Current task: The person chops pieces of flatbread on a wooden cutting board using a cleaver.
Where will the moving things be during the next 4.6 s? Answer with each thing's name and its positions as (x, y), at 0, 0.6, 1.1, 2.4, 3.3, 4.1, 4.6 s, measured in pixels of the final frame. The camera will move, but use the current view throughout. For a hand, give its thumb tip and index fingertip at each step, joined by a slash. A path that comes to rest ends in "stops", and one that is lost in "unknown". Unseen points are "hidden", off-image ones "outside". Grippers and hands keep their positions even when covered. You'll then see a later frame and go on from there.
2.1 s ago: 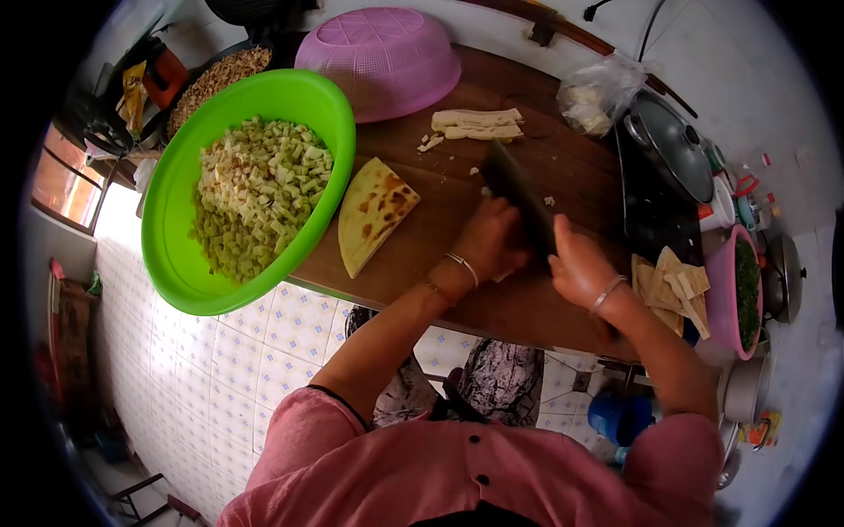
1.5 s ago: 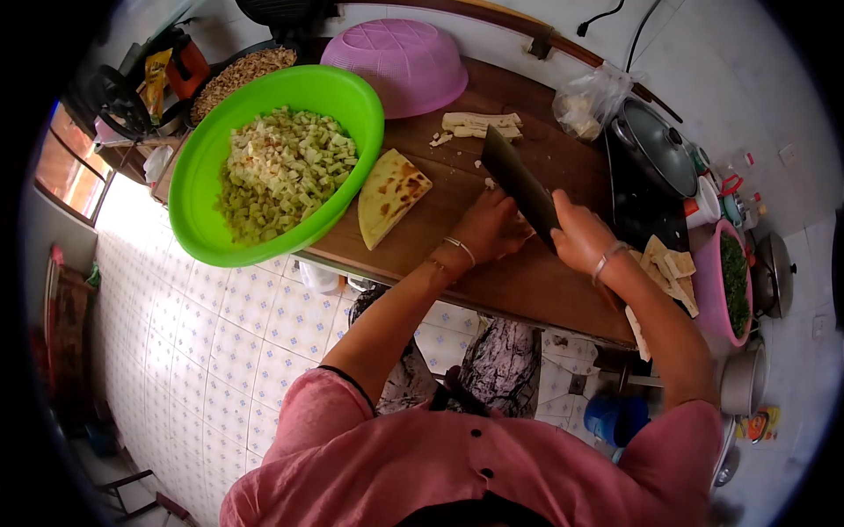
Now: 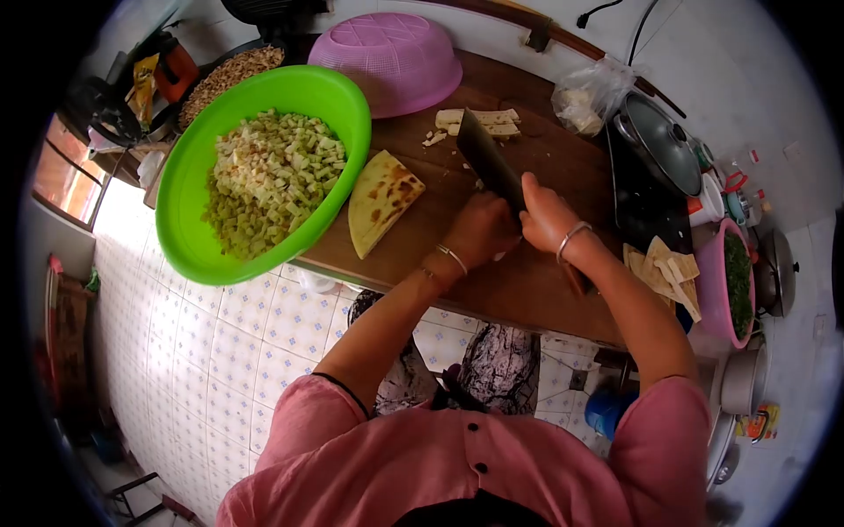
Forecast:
cleaver with wooden handle: (492, 162) (518, 204) (501, 174) (512, 213) (509, 216) (500, 205) (480, 185)
bunch of chopped flatbread pieces: (504, 248) (498, 249) (503, 253) (504, 236) (500, 238) (494, 237) (496, 228)
left hand: (513, 240)/(509, 218) (511, 234)/(503, 220) (511, 248)/(505, 223) (500, 247)/(497, 220) (491, 247)/(491, 225) (481, 251)/(482, 227) (487, 252)/(484, 235)
right hand: (525, 213)/(529, 188) (552, 256)/(556, 224) (538, 221)/(545, 198) (550, 265)/(556, 234) (549, 268)/(554, 237) (540, 255)/(545, 225) (514, 236)/(518, 208)

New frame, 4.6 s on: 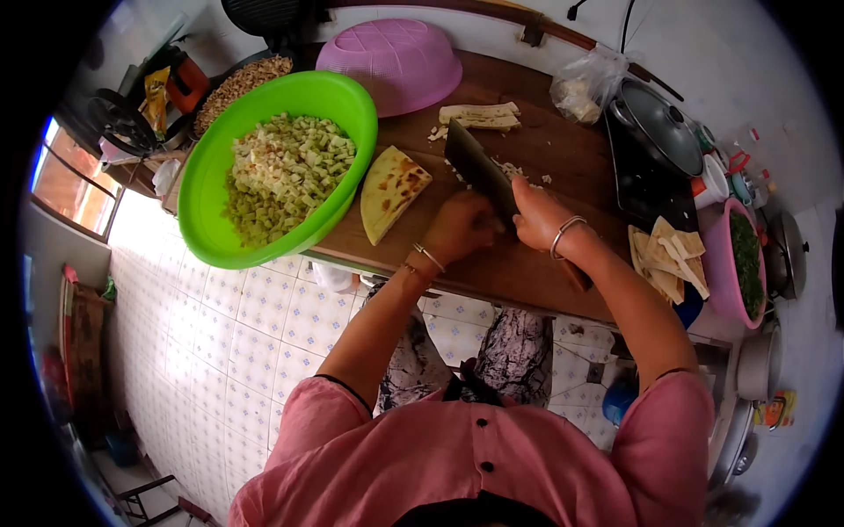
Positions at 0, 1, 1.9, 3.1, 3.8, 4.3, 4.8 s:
cleaver with wooden handle: (481, 171) (507, 203) (503, 194) (487, 194) (491, 196) (474, 169) (533, 176)
bunch of chopped flatbread pieces: (498, 211) (501, 218) (497, 219) (513, 185) (516, 187) (521, 181) (481, 194)
left hand: (492, 234)/(488, 218) (490, 228)/(484, 211) (485, 222)/(483, 211) (481, 228)/(482, 219) (478, 223)/(481, 216) (481, 223)/(483, 218) (562, 223)/(560, 184)
right hand: (516, 217)/(518, 191) (552, 251)/(553, 230) (541, 236)/(544, 208) (525, 242)/(530, 218) (529, 246)/(536, 219) (506, 216)/(509, 196) (544, 238)/(540, 218)

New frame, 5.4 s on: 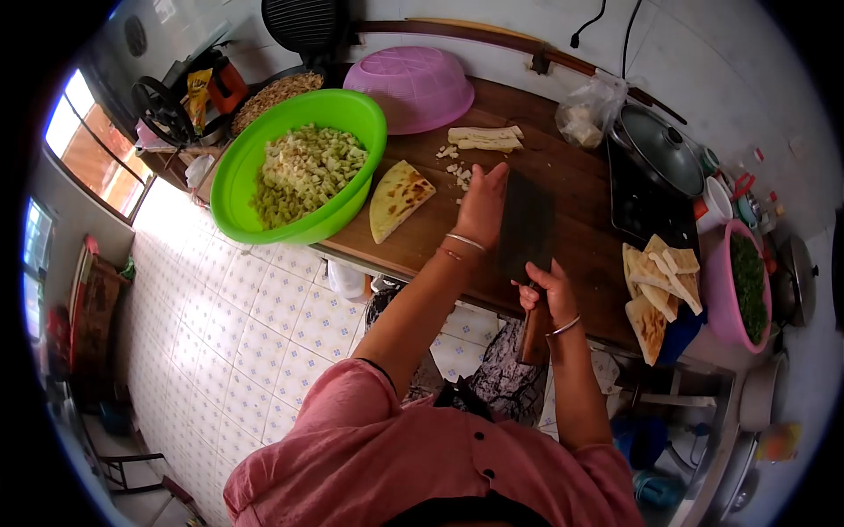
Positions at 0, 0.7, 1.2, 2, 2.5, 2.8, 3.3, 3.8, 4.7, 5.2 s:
cleaver with wooden handle: (527, 227) (558, 263) (523, 247) (336, 105) (467, 147) (555, 231) (571, 240) (571, 240) (569, 238) (531, 212)
bunch of chopped flatbread pieces: (464, 184) (517, 210) (522, 203) (309, 100) (273, 162) hidden hidden hidden hidden hidden
small pile of diced flatbread: hidden hidden hidden hidden hidden (521, 186) (521, 186) (521, 186) (506, 197) (514, 189)
left hand: (478, 165)/(507, 166) (505, 194)/(494, 172) (531, 205)/(519, 189) (309, 89)/(307, 89) (352, 101)/(346, 86) (477, 187)/(461, 169) (463, 145)/(447, 129) (507, 168)/(505, 153) (489, 177)/(492, 165) (513, 169)/(507, 162)
right hand: (530, 264)/(528, 258) (546, 292)/(553, 281) (504, 263)/(515, 255) (347, 135)/(354, 120) (480, 191)/(484, 176) (556, 269)/(559, 261) (566, 271)/(570, 264) (567, 269)/(570, 264) (564, 267)/(568, 261) (524, 239)/(533, 231)

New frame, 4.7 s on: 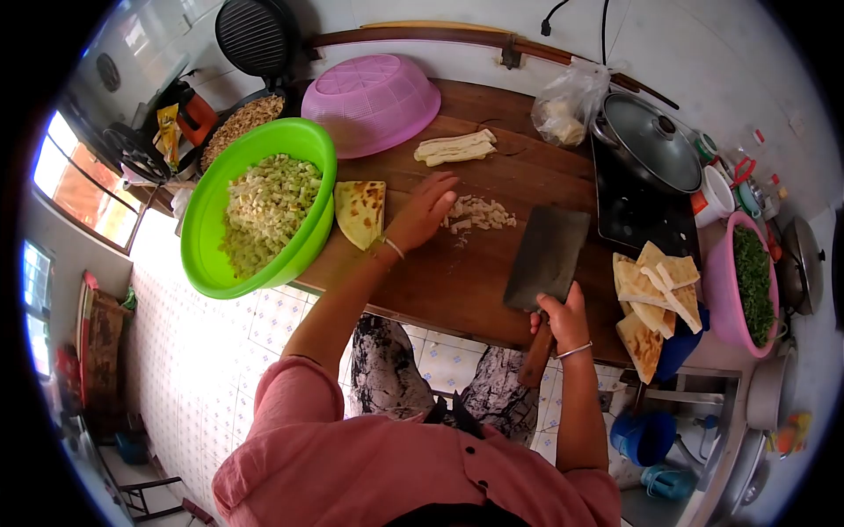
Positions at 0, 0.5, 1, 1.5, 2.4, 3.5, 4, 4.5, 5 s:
cleaver with wooden handle: (547, 260) (503, 233) (466, 213) (253, 148) (514, 230) (526, 230) (524, 228) (522, 214) (451, 204)
browned flatbread wedge: (360, 211) (360, 211) (360, 211) (360, 211) (360, 211) (405, 245) (444, 257) (441, 261) (438, 262)
small pile of diced flatbread: (477, 215) (486, 206) (459, 186) (245, 175) hidden hidden hidden hidden hidden
left hand: (452, 200)/(456, 183) (479, 187)/(474, 176) (440, 153)/(447, 148) (240, 124)/(237, 123) (389, 196)/(386, 175) (418, 225)/(409, 196) (454, 247)/(439, 220) (450, 241)/(453, 231) (446, 241)/(451, 227)
right hand: (542, 293)/(548, 284) (496, 265)/(506, 254) (457, 249)/(466, 235) (277, 184)/(285, 163) (523, 265)/(525, 255) (535, 265)/(534, 258) (536, 263)/(533, 256) (534, 257)/(537, 239) (502, 239)/(498, 212)

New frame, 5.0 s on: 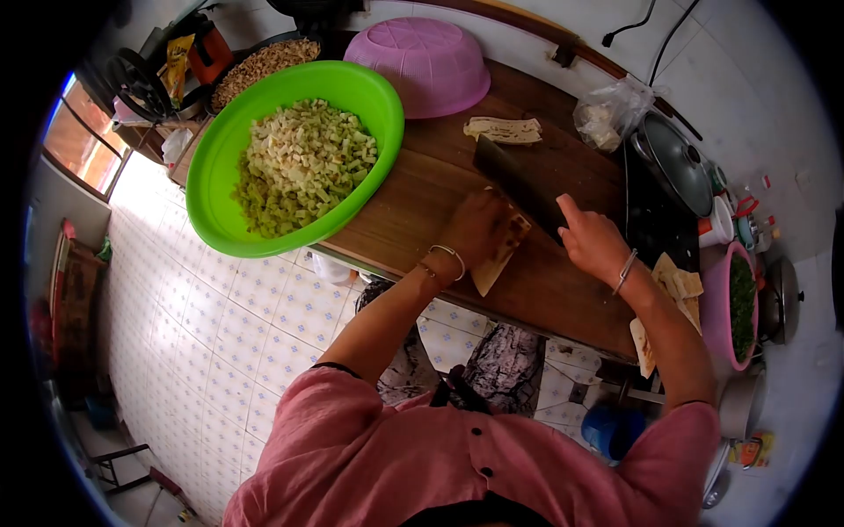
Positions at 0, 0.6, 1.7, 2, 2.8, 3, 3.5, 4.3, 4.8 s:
cleaver with wooden handle: (520, 187) (521, 195) (519, 174) (524, 197) (514, 202) (504, 172) (523, 192) (504, 186) (487, 177)
right hand: (564, 230)/(564, 204) (567, 238)/(565, 209) (546, 220)/(553, 192) (564, 245)/(568, 215) (556, 246)/(555, 218) (531, 228)/(528, 204) (559, 253)/(558, 229) (544, 234)/(546, 214) (530, 230)/(528, 201)

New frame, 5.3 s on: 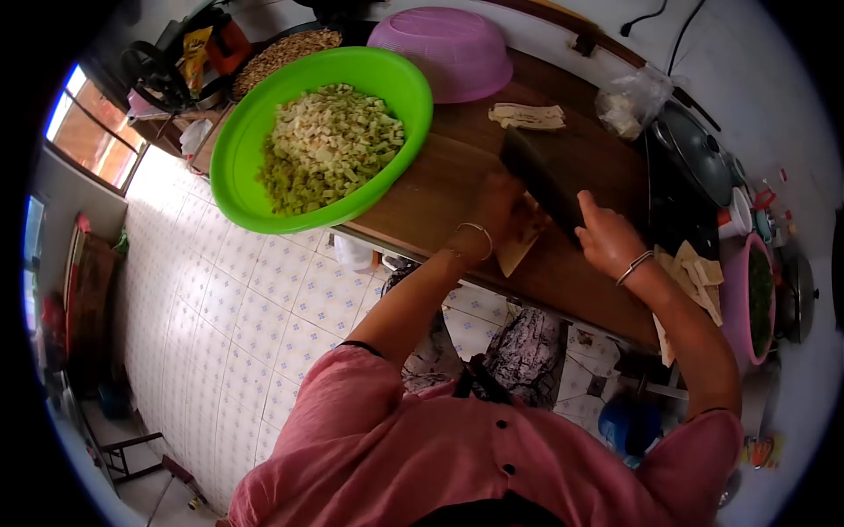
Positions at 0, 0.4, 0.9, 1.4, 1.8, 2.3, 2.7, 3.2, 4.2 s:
cleaver with wooden handle: (542, 184) (542, 184) (539, 188) (536, 162) (547, 194) (528, 171) (515, 159) (535, 186) (510, 156)
right hand: (581, 231)/(585, 200) (589, 230)/(586, 212) (572, 231)/(576, 207) (568, 209)/(572, 192) (589, 236)/(589, 221) (566, 226)/(570, 200) (558, 213)/(554, 188) (578, 231)/(581, 211) (540, 207)/(539, 185)

